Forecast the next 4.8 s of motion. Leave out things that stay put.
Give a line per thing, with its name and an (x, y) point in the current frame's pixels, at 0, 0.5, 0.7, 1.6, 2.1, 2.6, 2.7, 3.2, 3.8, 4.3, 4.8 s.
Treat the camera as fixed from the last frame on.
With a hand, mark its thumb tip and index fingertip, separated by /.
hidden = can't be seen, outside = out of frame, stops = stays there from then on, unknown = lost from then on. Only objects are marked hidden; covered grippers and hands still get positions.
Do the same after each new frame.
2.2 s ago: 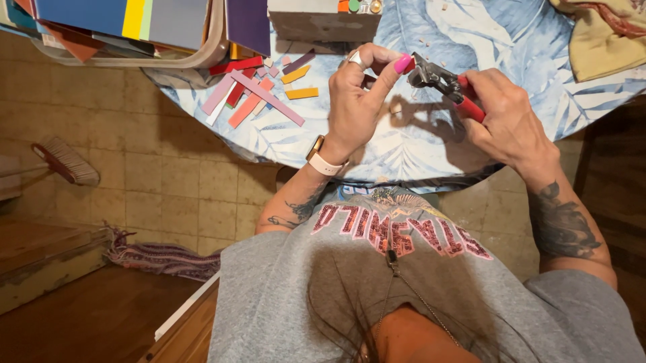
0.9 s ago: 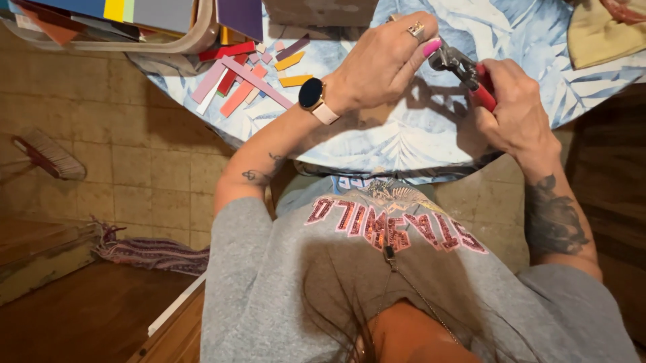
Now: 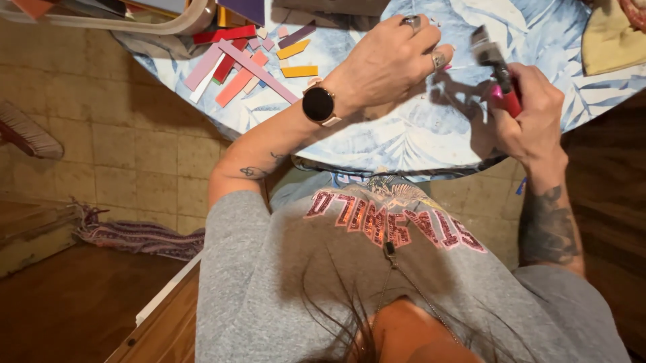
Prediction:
red-handled tile nippers: (499, 69) (549, 56) (546, 56) (543, 52) (486, 70) (473, 71) (474, 72) (472, 74) (471, 75) (467, 79) (471, 74)
small red tile piece: hidden hidden hidden hidden (446, 37) (448, 40) (449, 41) (449, 43) (445, 52) (437, 61) (442, 49)
left hand: (431, 60)/(442, 49) (421, 66)/(433, 49) (425, 64)/(432, 53) (422, 58)/(429, 54) (441, 29)/(420, 54) (443, 34)/(423, 51) (443, 36)/(427, 49) (443, 39)/(424, 55) (442, 44)/(422, 61) (433, 53)/(413, 61) (436, 46)/(421, 61)
right hand: (499, 93)/(502, 71) (506, 84)/(496, 74) (503, 85)/(494, 76) (496, 87)/(487, 85) (498, 100)/(499, 77) (488, 108)/(485, 70) (486, 106)/(484, 71) (485, 104)/(480, 77) (482, 106)/(485, 67) (491, 109)/(483, 71) (483, 106)/(483, 68)

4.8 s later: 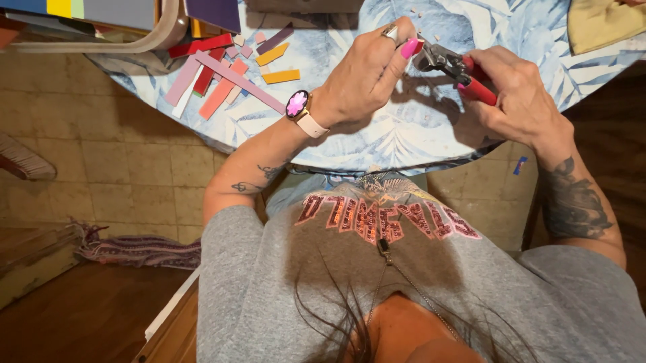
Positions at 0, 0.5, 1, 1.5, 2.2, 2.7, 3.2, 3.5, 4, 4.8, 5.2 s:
small red tile piece: (418, 46) (419, 50) (418, 52) (416, 49) (413, 61) (419, 40) (420, 45) (419, 46) (418, 46) (419, 57) (419, 56)
right hand: (468, 97)/(465, 58) (473, 98)/(466, 61) (472, 97)/(463, 68) (473, 92)/(468, 75) (473, 95)/(465, 51) (471, 90)/(464, 57) (473, 90)/(463, 54) (472, 91)/(463, 51) (474, 90)/(466, 57) (477, 97)/(467, 55) (476, 98)/(467, 51)

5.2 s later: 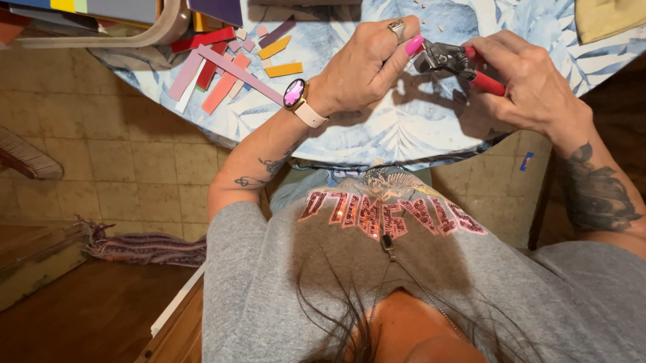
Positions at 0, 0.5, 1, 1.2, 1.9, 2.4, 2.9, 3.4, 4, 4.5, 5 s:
red-handled tile nippers: (458, 61) (459, 63) (457, 60) (456, 60) (457, 64) (453, 70) (454, 73) (458, 63) stops
small red tile piece: (420, 48) (419, 50) (419, 46) (418, 47) (417, 52) (414, 62) (413, 64) (421, 48) (421, 53) stops
right hand: (479, 91)/(469, 44) (485, 90)/(474, 59) (481, 91)/(467, 47) (480, 90)/(468, 49) (484, 91)/(469, 57) (475, 95)/(466, 57) (476, 97)/(464, 61) (482, 94)/(469, 52) (479, 95)/(470, 60) (477, 96)/(469, 63) (482, 95)/(472, 66)

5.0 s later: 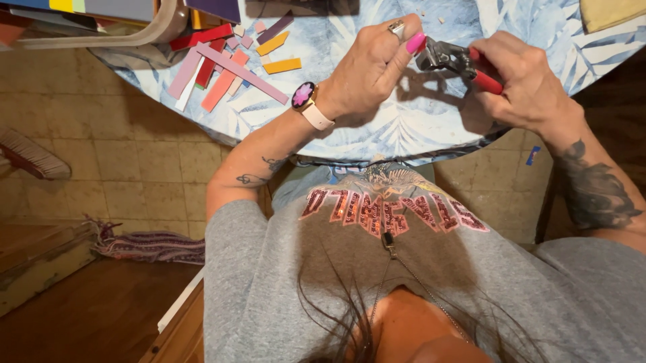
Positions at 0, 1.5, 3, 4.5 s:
red-handled tile nippers: (459, 61) (458, 68) (446, 66) (443, 70)
small red tile piece: (422, 46) (420, 62) (433, 46) (430, 52)
left hand: (416, 39)/(403, 57) (424, 49)/(394, 61) (426, 45)/(409, 70) (423, 50)/(413, 70)
right hand: (483, 89)/(473, 59) (488, 92)/(470, 54) (481, 97)/(466, 56) (479, 102)/(466, 60)

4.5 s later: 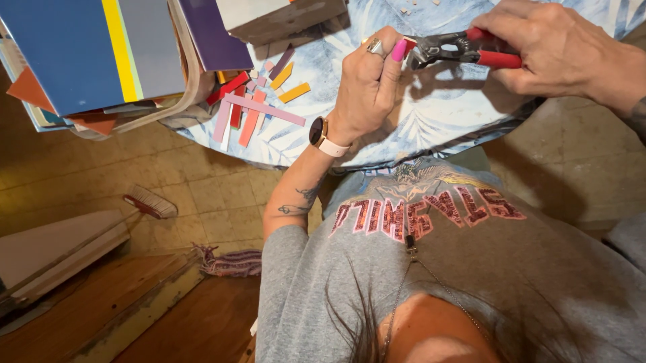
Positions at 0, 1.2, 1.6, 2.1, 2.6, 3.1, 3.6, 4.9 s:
small red tile piece: (409, 45) (404, 47) (404, 47) (402, 46) (403, 49) (404, 42) (403, 46) (400, 61)
left hand: (398, 47)/(400, 66) (393, 45)/(387, 73) (391, 48)/(397, 64) (390, 44)/(391, 70) (393, 47)/(387, 63) (389, 48)/(391, 76) (389, 48)/(383, 77) (395, 54)/(381, 71)

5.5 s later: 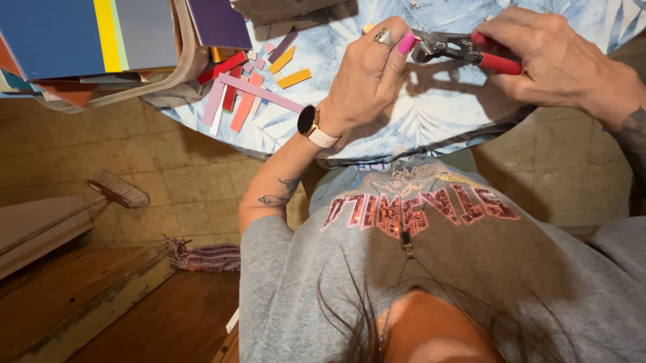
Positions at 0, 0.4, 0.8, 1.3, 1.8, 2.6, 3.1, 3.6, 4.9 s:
red-handled tile nippers: (458, 48) (459, 48) (458, 48) (460, 52) (458, 56) (462, 53) (474, 45) stops
small red tile piece: (415, 42) (415, 42) (416, 43) (414, 47) (408, 55) (413, 50) (414, 45) stops
left hand: (405, 38)/(401, 58) (406, 38)/(397, 66) (407, 39)/(401, 65) (405, 40)/(403, 62) (404, 49)/(392, 63) (405, 44)/(397, 71) (408, 38)/(401, 58) (400, 44)/(397, 54) (406, 41)/(403, 53)
right hand: (495, 70)/(477, 36) (498, 72)/(478, 35) (495, 72)/(480, 35) (498, 74)/(481, 38) (494, 78)/(475, 40) (506, 75)/(491, 54) (508, 68)/(485, 28) (506, 69)/(475, 30) (507, 70)/(477, 34)

